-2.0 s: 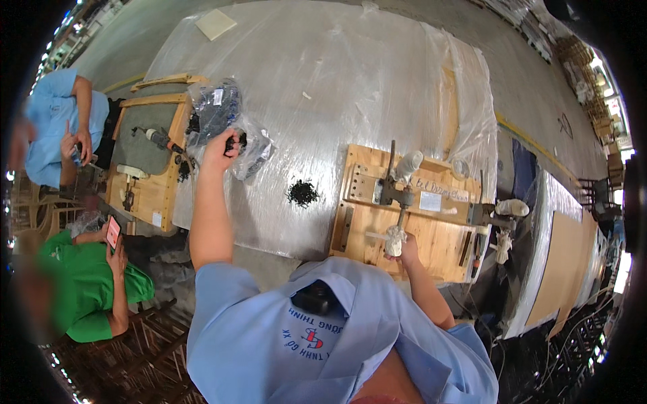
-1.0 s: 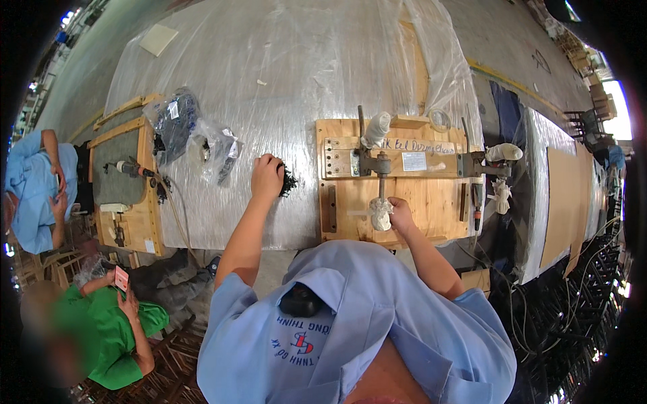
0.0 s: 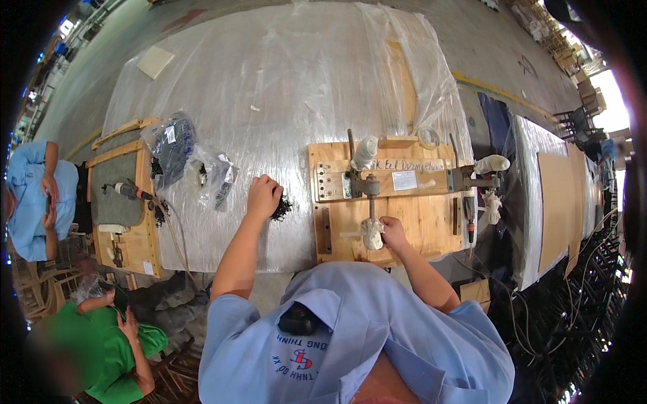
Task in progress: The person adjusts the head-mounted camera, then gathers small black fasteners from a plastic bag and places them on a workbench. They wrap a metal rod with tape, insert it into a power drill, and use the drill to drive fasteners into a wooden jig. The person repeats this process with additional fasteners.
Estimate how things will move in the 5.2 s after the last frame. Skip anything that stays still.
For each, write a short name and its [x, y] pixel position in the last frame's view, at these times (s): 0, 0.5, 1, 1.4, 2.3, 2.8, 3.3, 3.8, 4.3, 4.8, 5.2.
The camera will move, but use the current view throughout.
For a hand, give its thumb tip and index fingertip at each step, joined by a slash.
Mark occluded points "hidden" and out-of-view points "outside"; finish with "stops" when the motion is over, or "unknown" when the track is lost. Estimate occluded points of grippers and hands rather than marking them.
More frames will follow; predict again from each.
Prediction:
handful of small black fasteners: hidden hidden hidden hidden hidden [206, 176] [202, 181] [206, 177] [261, 186] [281, 194] [289, 196]
left hand: [279, 188]/[277, 188] [204, 165]/[201, 163] [221, 168]/[216, 165] [218, 169]/[213, 163] [219, 170]/[211, 168] [207, 159]/[210, 158] [208, 158]/[212, 157] [200, 164]/[203, 167] [265, 180]/[265, 180] [277, 192]/[276, 186] [279, 194]/[277, 185]

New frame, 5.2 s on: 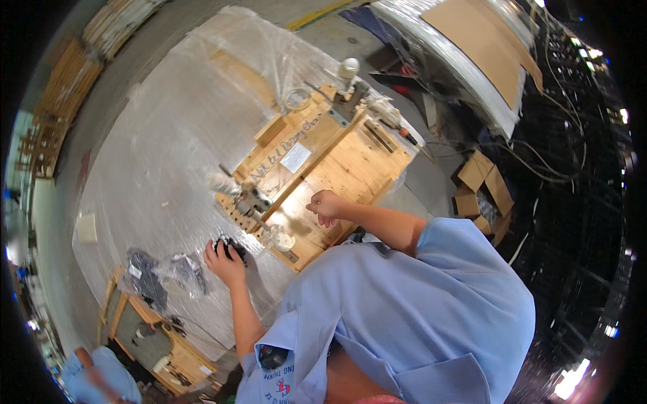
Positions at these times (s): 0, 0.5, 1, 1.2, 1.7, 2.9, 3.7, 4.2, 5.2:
pneumatic screwdriver with long bit: [390, 119] [390, 119] [390, 119] [390, 119] [378, 120] [443, 66] [396, 5] [435, 24] [477, 132]
left hand: [229, 248]/[222, 243] [313, 228]/[306, 217] [335, 246]/[301, 231] [335, 253]/[301, 238] [342, 223]/[300, 211] unknown
right hand: [309, 207]/[316, 214] [355, 171]/[358, 168] [370, 145]/[377, 142] [373, 143]/[379, 140] [366, 120]/[374, 112] [435, 72]/[428, 64] [400, 45]/[386, 44] [417, 37]/[406, 35] [474, 146]/[460, 132]

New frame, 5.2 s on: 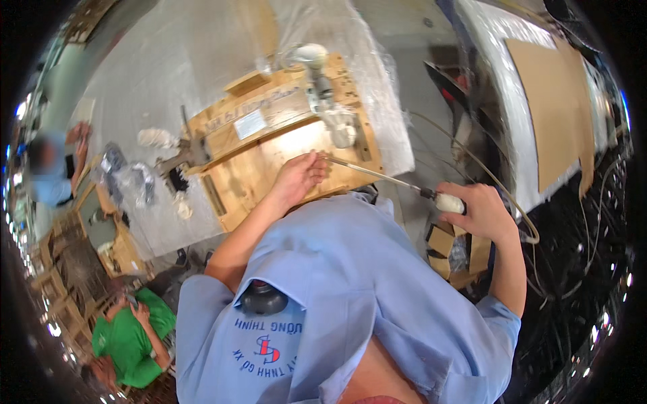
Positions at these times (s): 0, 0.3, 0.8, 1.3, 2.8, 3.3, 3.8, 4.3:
pneumatic screwdriver with long bit: [463, 207] [454, 199] [408, 136] [382, 119] stops
small brass fastener: [326, 157] [300, 151] [247, 171] [231, 197] [279, 168] [290, 162] [299, 152] hidden
left hand: [313, 153]/[323, 159] [298, 142]/[306, 145] [244, 180]/[261, 164] [232, 209]/[243, 190] [275, 171]/[283, 159] [282, 162]/[290, 153] [286, 147]/[286, 148] [293, 161]/[297, 167]
right hand: [448, 219]/[443, 192] [447, 210]/[443, 184] [397, 126]/[409, 120] [368, 106]/[387, 105] [291, 196]/[284, 178] [300, 183]/[295, 163] [309, 169]/[319, 164] [374, 79]/[375, 77]

